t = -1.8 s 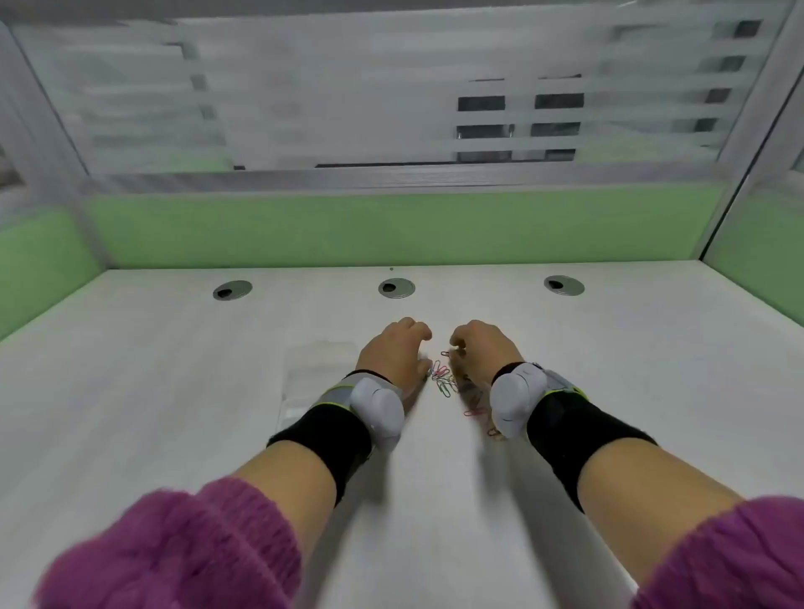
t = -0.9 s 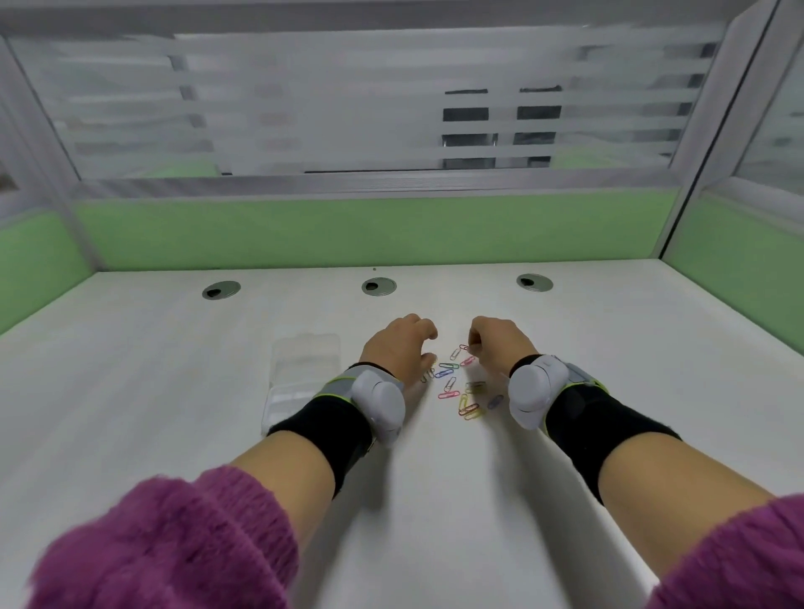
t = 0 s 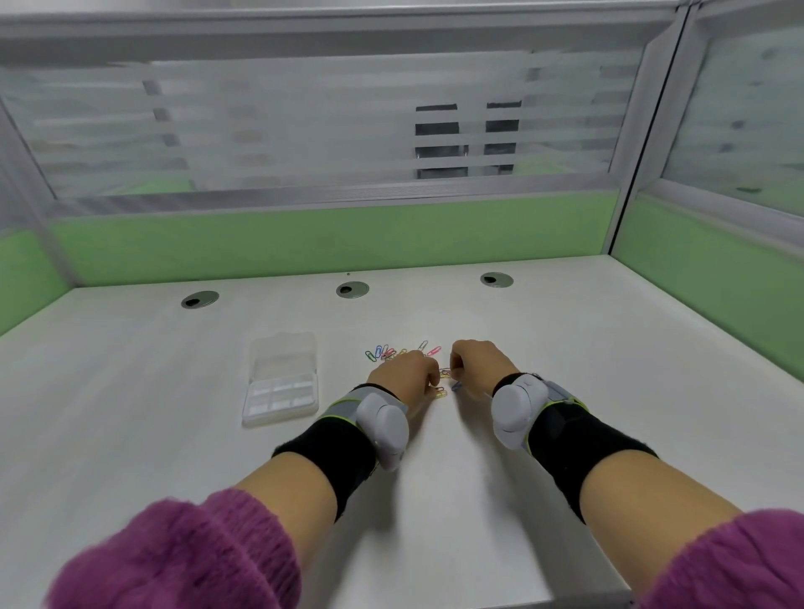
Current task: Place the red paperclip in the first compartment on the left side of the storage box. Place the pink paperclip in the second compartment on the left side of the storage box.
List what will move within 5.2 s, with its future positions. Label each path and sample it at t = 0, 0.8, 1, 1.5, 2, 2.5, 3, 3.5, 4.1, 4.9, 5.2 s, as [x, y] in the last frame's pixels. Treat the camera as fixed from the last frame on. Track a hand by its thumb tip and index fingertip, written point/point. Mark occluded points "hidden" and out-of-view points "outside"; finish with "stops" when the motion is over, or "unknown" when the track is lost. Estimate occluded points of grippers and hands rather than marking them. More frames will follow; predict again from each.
red paperclip: hidden [439, 384] [426, 376] [308, 375] [258, 384] stops
red paperclip: hidden hidden [441, 375] [337, 370] [296, 377] [266, 390] stops
left hand: [431, 381]/[433, 379] [422, 376]/[431, 377] [413, 370]/[418, 366] [295, 374]/[300, 373] [253, 381]/[255, 383] [236, 377]/[240, 374] [240, 381]/[242, 377] [326, 374]/[328, 364] [379, 381]/[380, 371] [396, 363]/[398, 353] [424, 349]/[423, 341]
right hand: [467, 367]/[455, 366] [470, 369]/[459, 369] [453, 361]/[446, 362] [349, 363]/[345, 370] [311, 370]/[307, 376] [276, 372]/[276, 376] [277, 373]/[277, 374] [361, 366]/[362, 363] [413, 372]/[411, 372] [446, 352]/[440, 353] [458, 342]/[452, 343]

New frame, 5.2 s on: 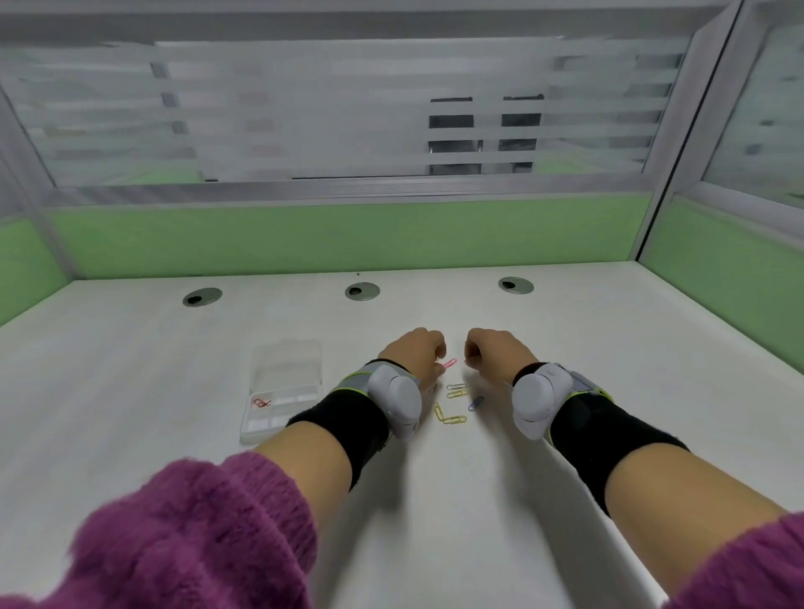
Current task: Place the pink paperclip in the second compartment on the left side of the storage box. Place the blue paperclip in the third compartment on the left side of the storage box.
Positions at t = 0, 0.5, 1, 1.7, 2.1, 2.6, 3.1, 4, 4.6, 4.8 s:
pink paperclip: [448, 364] [455, 362] [447, 360] [317, 377] [293, 391] [284, 400] stops
left hand: [439, 362]/[439, 352] [450, 353]/[447, 348] [433, 355]/[435, 350] [305, 371]/[305, 371] [286, 382]/[287, 384] [253, 381]/[265, 378] [247, 385]/[258, 380] [375, 360]/[379, 350] [376, 358]/[380, 352] [373, 359]/[379, 358]
right hand: [476, 355]/[469, 356] [480, 356]/[473, 356] [476, 358]/[463, 356] [362, 368]/[355, 367] [346, 374]/[339, 375] [300, 377]/[291, 379] [290, 383]/[286, 381] [407, 359]/[405, 356] [412, 361]/[408, 359] [414, 362]/[412, 359]

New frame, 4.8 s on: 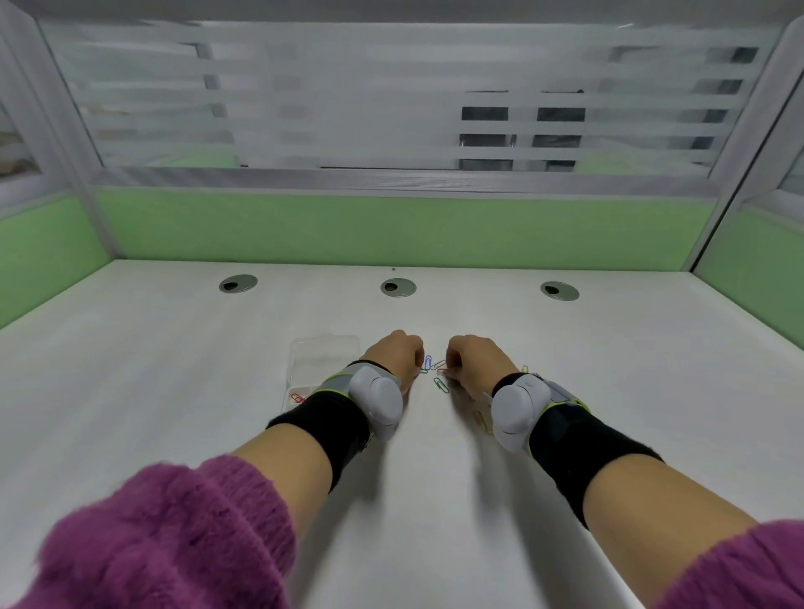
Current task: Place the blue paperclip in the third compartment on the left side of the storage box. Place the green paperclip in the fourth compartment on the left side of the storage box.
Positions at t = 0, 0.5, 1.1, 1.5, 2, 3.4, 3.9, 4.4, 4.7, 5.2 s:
red paperclip: [441, 368] [449, 368] [391, 366] [329, 385] [317, 392] hidden hidden hidden hidden hidden
green paperclip: [420, 368] [419, 369] [356, 369] [295, 385] hidden hidden hidden hidden hidden hidden
left hand: [410, 359]/[416, 359] [405, 363]/[415, 361] [338, 363]/[348, 361] [278, 380]/[288, 376] [287, 383]/[295, 380] [403, 377]/[405, 369] [439, 370]/[442, 359] [432, 371]/[437, 369] [430, 372]/[433, 372] [439, 376]/[449, 366]
right hand: [454, 367]/[450, 362] [461, 364]/[459, 366] [402, 367]/[403, 366] [352, 379]/[341, 379] [335, 382]/[332, 381] [471, 376]/[460, 375] [496, 366]/[479, 362] [491, 372]/[479, 369] [496, 372]/[486, 371] [497, 374]/[485, 371]

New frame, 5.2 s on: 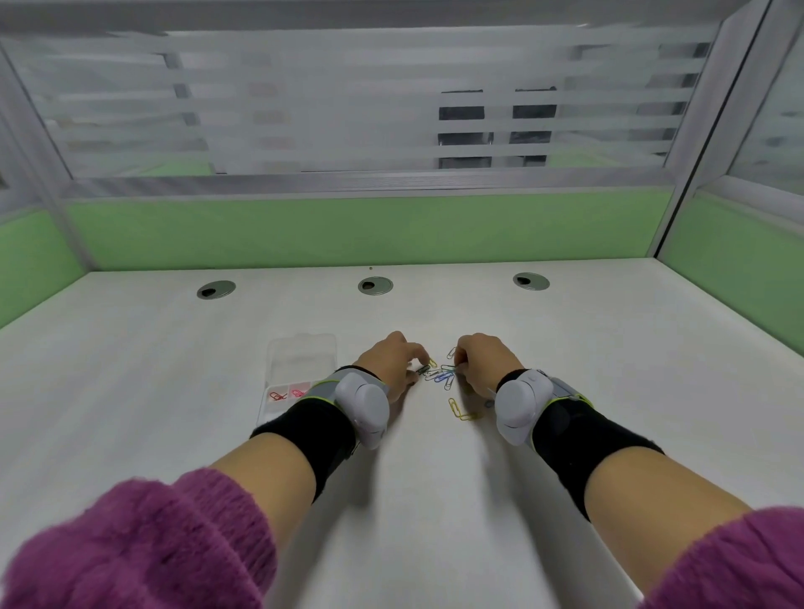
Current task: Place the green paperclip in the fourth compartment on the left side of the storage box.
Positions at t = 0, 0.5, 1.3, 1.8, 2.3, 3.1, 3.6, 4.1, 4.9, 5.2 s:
green paperclip: [422, 370] [419, 373] [419, 373] [418, 375] [425, 376] [330, 374] [323, 387] stops
green paperclip: [448, 367] [448, 367] [448, 367] [448, 367] [454, 368] [377, 369] [358, 378] [356, 378] [328, 387] [328, 387]
left hand: [415, 368]/[425, 358] [410, 366]/[411, 359] [385, 363]/[403, 361] [406, 374]/[414, 361] [405, 366]/[412, 366] [312, 368]/[320, 372] [314, 378]/[312, 378] [326, 375]/[322, 374] [289, 375]/[293, 373] [303, 371]/[307, 369]
right hand: [469, 362]/[460, 361] [470, 360]/[459, 361] [469, 362]/[459, 360] [471, 363]/[461, 362] [478, 364]/[466, 364] [401, 360]/[393, 364] [382, 369]/[373, 370] [379, 370]/[370, 372] [340, 378]/[342, 378] [349, 370]/[353, 372]

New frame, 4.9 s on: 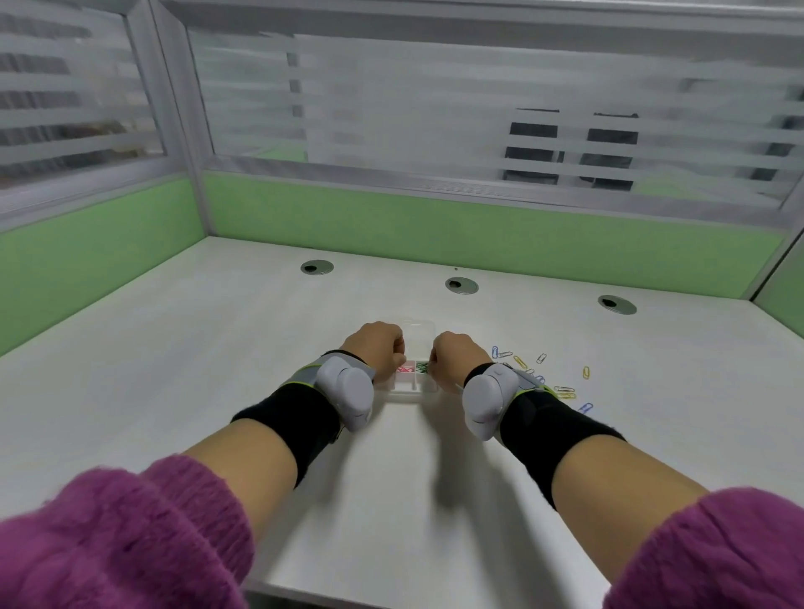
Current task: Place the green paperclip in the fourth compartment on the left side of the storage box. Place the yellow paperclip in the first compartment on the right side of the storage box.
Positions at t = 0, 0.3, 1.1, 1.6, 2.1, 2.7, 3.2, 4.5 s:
bunch of blue paperclips: [525, 379] [525, 379] [525, 379] [529, 383] [525, 367] [515, 358] [515, 358] hidden
left hand: [397, 351]/[398, 350] [410, 349]/[411, 349] [492, 357]/[492, 354] [489, 361]/[488, 358] [488, 350]/[486, 344] [489, 346]/[489, 344] [479, 352]/[477, 349] [380, 366]/[387, 366]
right hand: [440, 362]/[437, 363] [450, 356]/[450, 359] [543, 372]/[533, 369] [542, 378]/[542, 378] [544, 361]/[534, 360] [531, 355]/[524, 355] [530, 357]/[523, 358] [439, 371]/[429, 372]

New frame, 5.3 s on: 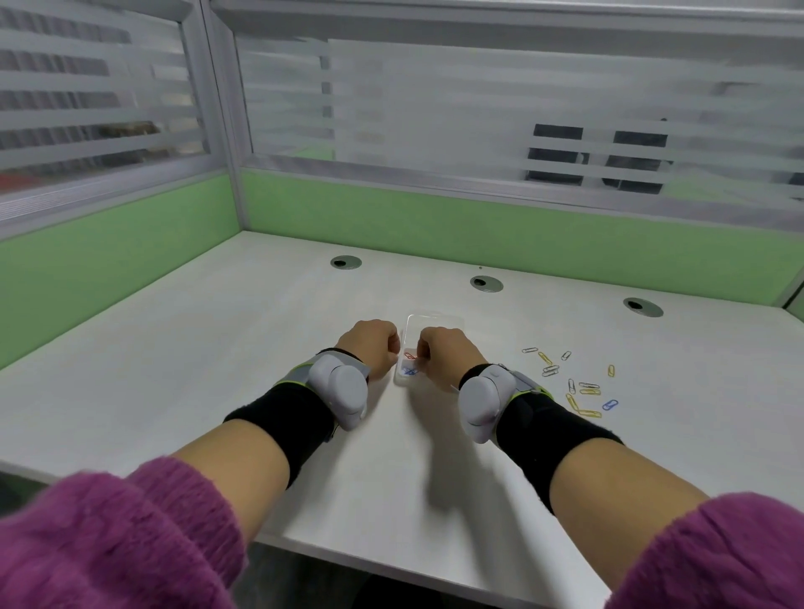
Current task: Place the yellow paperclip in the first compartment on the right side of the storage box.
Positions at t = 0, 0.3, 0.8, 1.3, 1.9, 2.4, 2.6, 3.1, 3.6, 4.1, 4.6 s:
blue paperclip: [609, 404] [609, 404] [611, 404] [612, 404] [606, 412] [589, 404] [568, 392] [469, 370] [413, 369] [414, 370] hidden
pair of yellow paperclips: [582, 408] [582, 408] [582, 408] [582, 408] [589, 411] [569, 406] [542, 392] [437, 365] [392, 360] [401, 358] [438, 364]
left hand: [388, 350]/[394, 349] [438, 354]/[441, 351] [537, 388]/[535, 378] [584, 411]/[554, 384] [582, 400]/[576, 396] [557, 396]/[547, 390] [530, 382]/[520, 376] [423, 358]/[425, 359] [380, 354]/[380, 352] [391, 352]/[390, 349] [426, 355]/[429, 355]
right hand: [422, 354]/[424, 353] [475, 359]/[472, 360] [593, 390]/[576, 385] [622, 403]/[608, 392] [626, 407]/[614, 408] [613, 404]/[597, 405] [584, 388]/[577, 391] [486, 366]/[477, 370] [433, 359]/[424, 357] [438, 357]/[432, 358] [475, 361]/[464, 362]

